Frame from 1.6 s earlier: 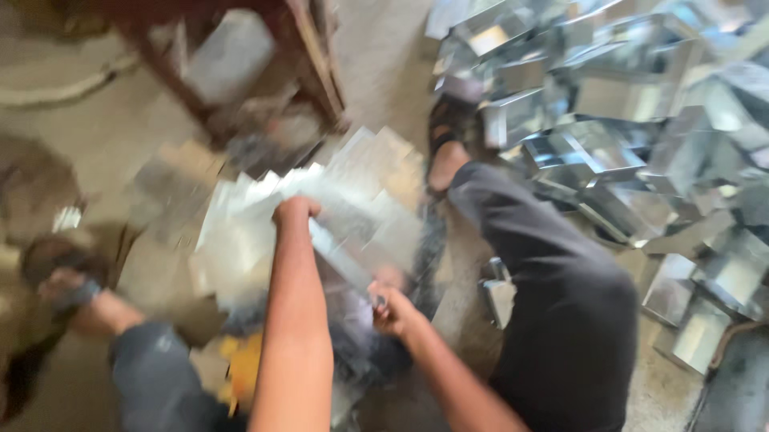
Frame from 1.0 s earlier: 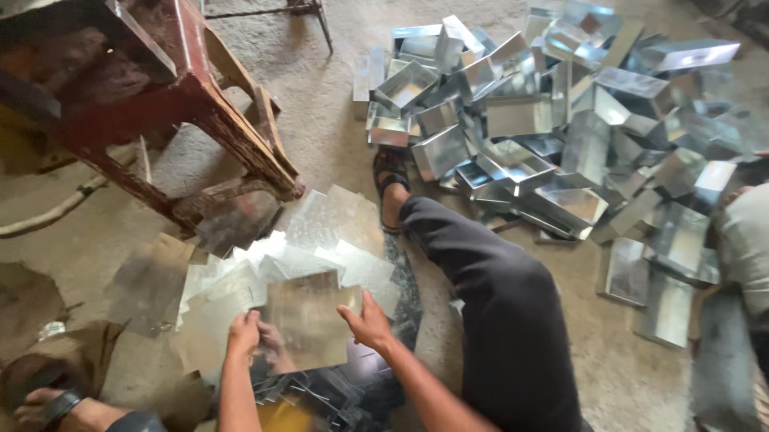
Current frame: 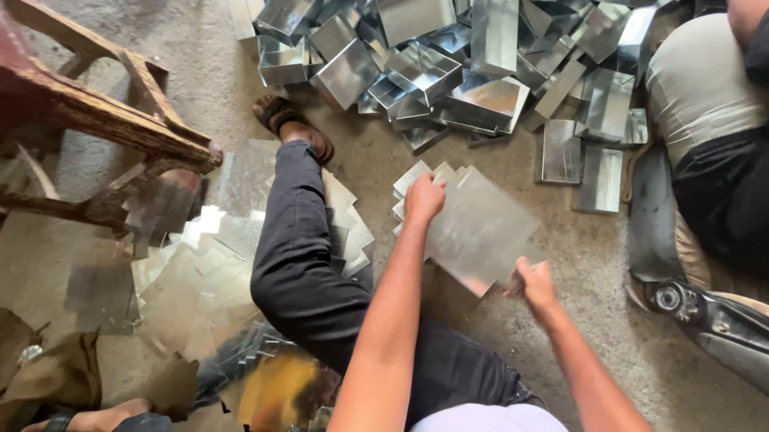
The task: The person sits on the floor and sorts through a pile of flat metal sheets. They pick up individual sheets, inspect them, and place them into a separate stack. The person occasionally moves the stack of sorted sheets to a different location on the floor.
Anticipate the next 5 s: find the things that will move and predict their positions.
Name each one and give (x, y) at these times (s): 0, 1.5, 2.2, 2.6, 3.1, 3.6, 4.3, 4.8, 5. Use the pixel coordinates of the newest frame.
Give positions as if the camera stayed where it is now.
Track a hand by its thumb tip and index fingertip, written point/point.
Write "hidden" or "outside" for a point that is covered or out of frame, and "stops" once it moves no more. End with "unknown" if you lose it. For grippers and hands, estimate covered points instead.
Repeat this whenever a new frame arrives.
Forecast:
bundle of notched metal sheets: hidden hidden (286, 367) (286, 367) (286, 367) (286, 367) (291, 376) (308, 364) (305, 359)
left hand: (442, 180)/(433, 177) (218, 357)/(189, 361) (265, 376)/(227, 384) (258, 375)/(220, 383) (261, 369)/(224, 381) (272, 381)/(249, 383) (293, 372)/(291, 370) (250, 411)/(257, 409) (250, 415)/(255, 411)

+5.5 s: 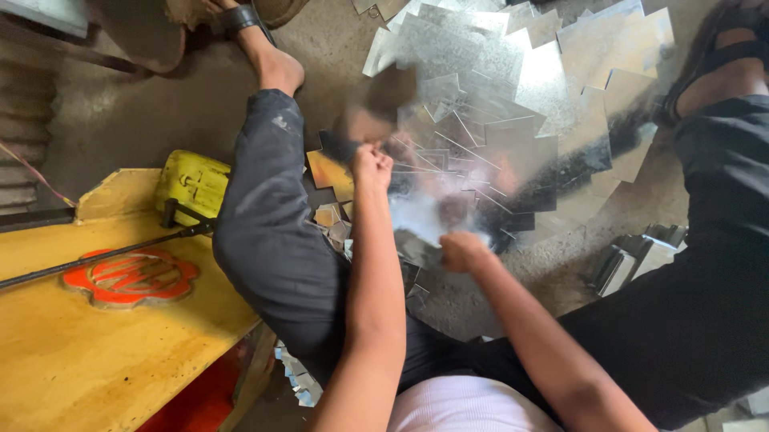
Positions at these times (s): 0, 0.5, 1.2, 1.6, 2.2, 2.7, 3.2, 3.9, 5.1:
bundle of notched metal sheets: (427, 216) (591, 156) (527, 109) (566, 129) (538, 140) (548, 123) (553, 122) (562, 127) (559, 115)
small bunch of notched metal sheets: (380, 114) (450, 125) hidden hidden hidden hidden hidden hidden hidden
left hand: (371, 140)/(374, 140) (436, 134)/(431, 128) (524, 104)/(522, 99) (598, 110)/(596, 64) (564, 103)/(570, 68) (565, 108)/(571, 71) (577, 90)/(571, 70) (568, 87)/(572, 71) (547, 103)/(541, 83)
right hand: (444, 262)/(451, 253) (589, 175)/(614, 178) (545, 111)/(536, 106) (582, 125)/(566, 122) (551, 184)/(498, 216) (557, 156)/(536, 170) (551, 160)/(555, 142) (555, 162)/(579, 134) (535, 161)/(580, 134)

